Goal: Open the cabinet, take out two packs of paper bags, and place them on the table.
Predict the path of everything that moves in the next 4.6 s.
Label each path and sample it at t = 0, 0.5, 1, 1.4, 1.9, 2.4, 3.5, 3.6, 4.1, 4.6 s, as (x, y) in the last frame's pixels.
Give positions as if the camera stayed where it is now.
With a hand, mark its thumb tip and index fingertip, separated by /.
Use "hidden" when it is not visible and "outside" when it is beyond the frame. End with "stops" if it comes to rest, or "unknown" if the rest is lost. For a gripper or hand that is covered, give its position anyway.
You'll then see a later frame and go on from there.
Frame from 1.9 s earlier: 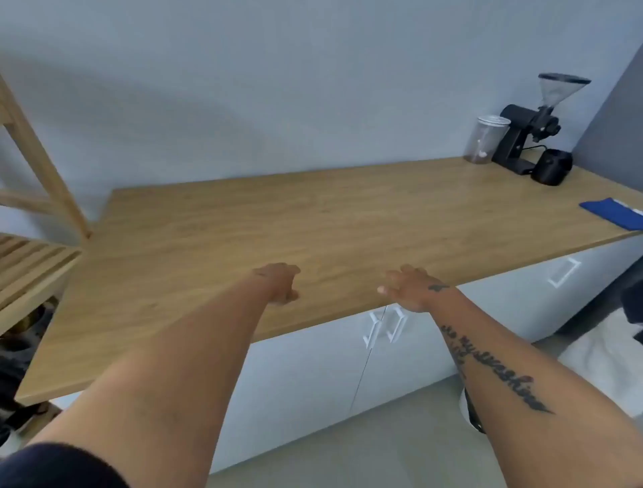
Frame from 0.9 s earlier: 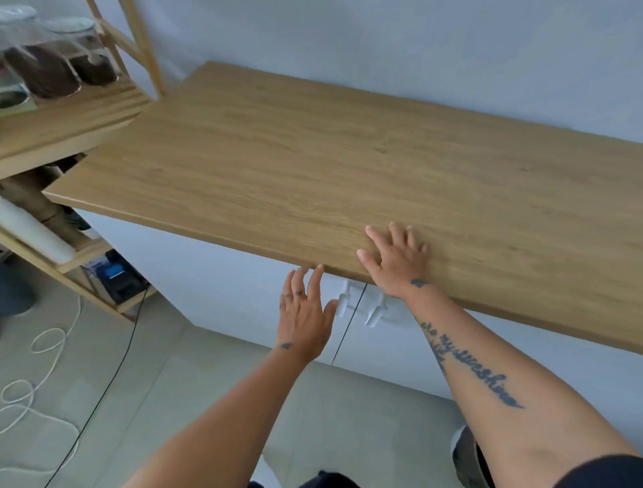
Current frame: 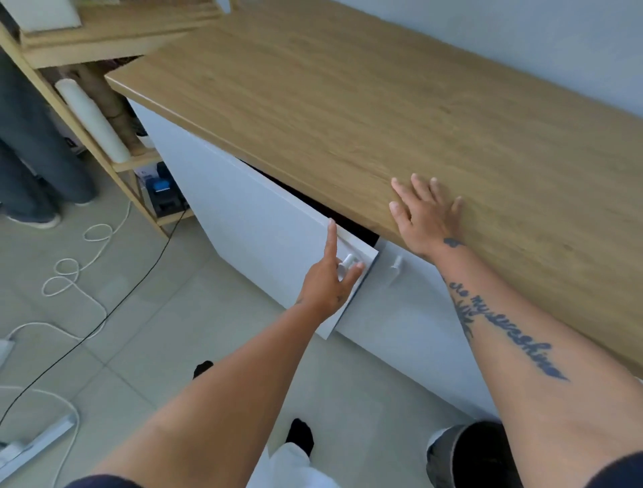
white cabinet door: (259, 229) (216, 247) (185, 247) (167, 248) (126, 285) (105, 295) (30, 218) stops
left hand: (364, 261)/(330, 219) (300, 313)/(262, 263) (209, 319)/(185, 277) (184, 318)/(145, 283) (120, 323)/(23, 302) (85, 318)/outside (153, 258)/(153, 222) (156, 256)/(160, 221) (164, 248)/(168, 214) (196, 217)/(203, 187)
right hand: (394, 200)/(397, 180) (378, 200)/(378, 180) (379, 202)/(378, 180) (378, 202)/(378, 180) (378, 201)/(378, 180) (379, 203)/(379, 180) (316, 245)/(344, 227) (295, 264)/(318, 251) (291, 269)/(308, 259) (306, 252)/(325, 244)

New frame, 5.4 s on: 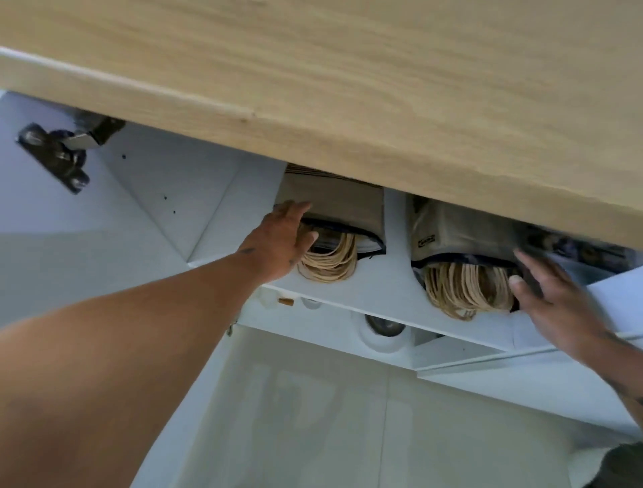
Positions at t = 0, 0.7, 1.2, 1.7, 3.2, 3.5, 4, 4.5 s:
wide striped pack of paper bags: (332, 213) (331, 211) (316, 249) (308, 250) (255, 382) (218, 466) hidden hidden
narrower striped pack of paper bags: (464, 244) (449, 236) (419, 271) (421, 276) (408, 403) outside outside hidden
left hand: (316, 228)/(309, 197) (319, 225)/(316, 199) (295, 274)/(295, 240) (289, 247)/(272, 210) (191, 412)/(218, 328) outside/(171, 383) unknown
right hand: (510, 278)/(513, 248) (456, 252)/(477, 224) (416, 303)/(439, 264) (445, 296)/(475, 250) (455, 454)/(444, 399) outside/(465, 481) unknown

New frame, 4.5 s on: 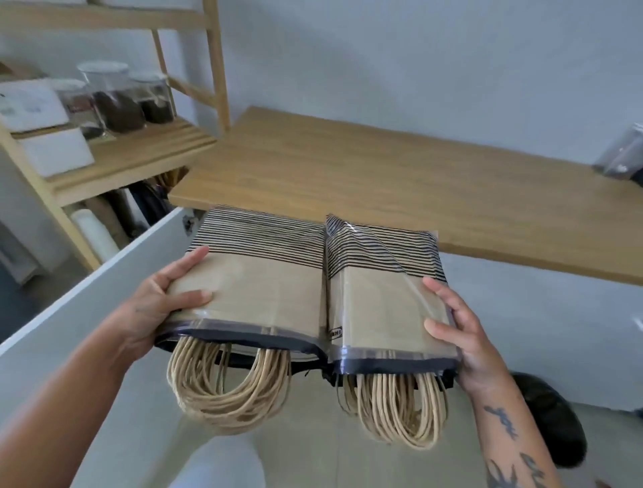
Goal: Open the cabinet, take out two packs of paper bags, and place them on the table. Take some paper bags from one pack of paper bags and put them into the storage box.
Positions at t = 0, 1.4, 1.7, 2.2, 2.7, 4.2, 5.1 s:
wide striped pack of paper bags: (256, 290) (318, 142) (318, 138) (316, 126) (311, 126) stops
narrower striped pack of paper bags: (387, 302) (381, 153) (377, 145) (374, 144) (372, 141) (374, 151) (372, 158)
left hand: (206, 294)/(209, 246) (305, 137)/(298, 125) (304, 129)/(296, 119) (321, 121)/(326, 104) (366, 138)/(375, 132) (381, 143)/(392, 139) (387, 147)/(396, 142)
right hand: (421, 328)/(418, 284) (391, 149)/(393, 136) (386, 137)/(389, 127) (385, 138)/(391, 129) (379, 149)/(393, 141) (387, 163)/(391, 158) (398, 175)/(399, 163)

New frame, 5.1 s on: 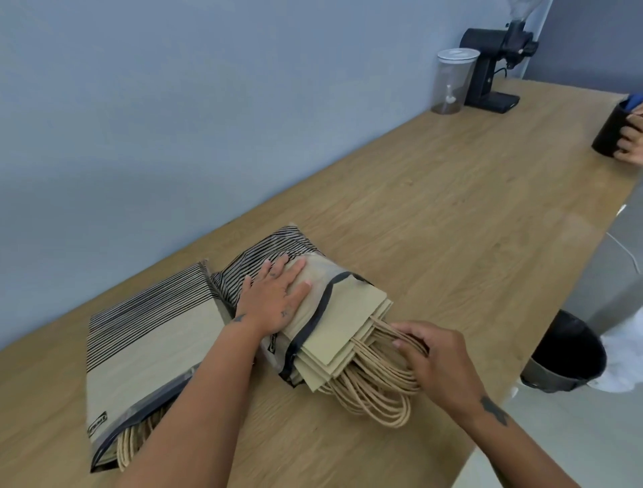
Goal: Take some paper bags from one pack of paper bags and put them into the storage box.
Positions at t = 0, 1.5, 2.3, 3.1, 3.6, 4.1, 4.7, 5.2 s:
narrower striped pack of paper bags: (286, 297) (284, 270) stops
stack of brown paper bags: (344, 327) (322, 338) (324, 364) (337, 433) outside outside outside outside
left hand: (307, 282)/(303, 256) (303, 294)/(299, 265) (320, 374)/(273, 334) (352, 484)/(284, 403) outside/(283, 485) outside outside outside
right hand: (393, 343)/(379, 326) (338, 338)/(342, 302) (346, 373)/(338, 324) (374, 482)/(369, 407) outside/(386, 469) outside outside outside

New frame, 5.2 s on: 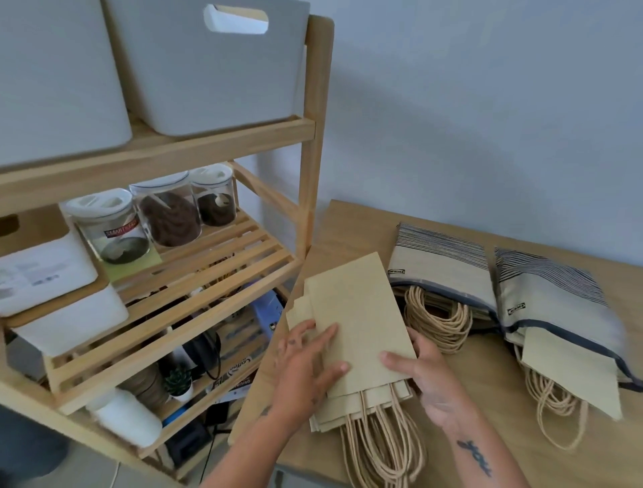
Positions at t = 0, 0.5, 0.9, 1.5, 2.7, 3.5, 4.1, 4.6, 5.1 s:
stack of brown paper bags: (354, 337) (369, 321) (364, 320) (373, 323) (381, 320) (377, 317) (379, 321) stops
left hand: (349, 359)/(331, 314) (362, 343)/(350, 305) (358, 326)/(345, 296) (368, 308)/(352, 285) (399, 324)/(344, 282) (389, 317)/(341, 282) (387, 311)/(345, 281) (385, 306)/(350, 282) (378, 312)/(351, 288)
right hand: (371, 363)/(378, 332) (395, 326)/(373, 308) (394, 315)/(364, 299) (395, 328)/(377, 305) (428, 355)/(429, 354) (399, 318)/(389, 297) (398, 340)/(392, 297) (391, 340)/(388, 301) (391, 352)/(389, 300)

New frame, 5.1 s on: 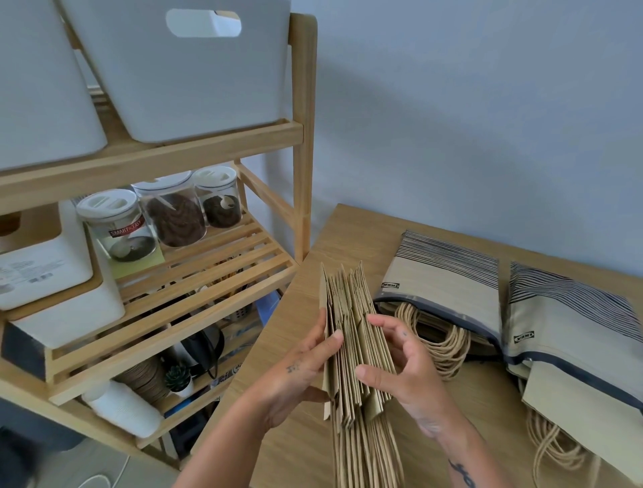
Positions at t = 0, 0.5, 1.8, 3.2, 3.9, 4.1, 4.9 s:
stack of brown paper bags: (354, 342) (355, 344) (352, 345) (359, 349) (359, 362) (353, 359) (216, 429)
left hand: (347, 334)/(331, 302) (348, 339)/(334, 304) (335, 334)/(334, 302) (346, 397)/(342, 345) (347, 393)/(302, 334) (340, 382)/(296, 333) (218, 487)/(137, 412)
right hand: (354, 381)/(363, 321) (360, 372)/(359, 323) (361, 362)/(355, 330) (357, 359)/(340, 337) (381, 388)/(378, 353) (379, 376)/(370, 338) (257, 467)/(238, 393)

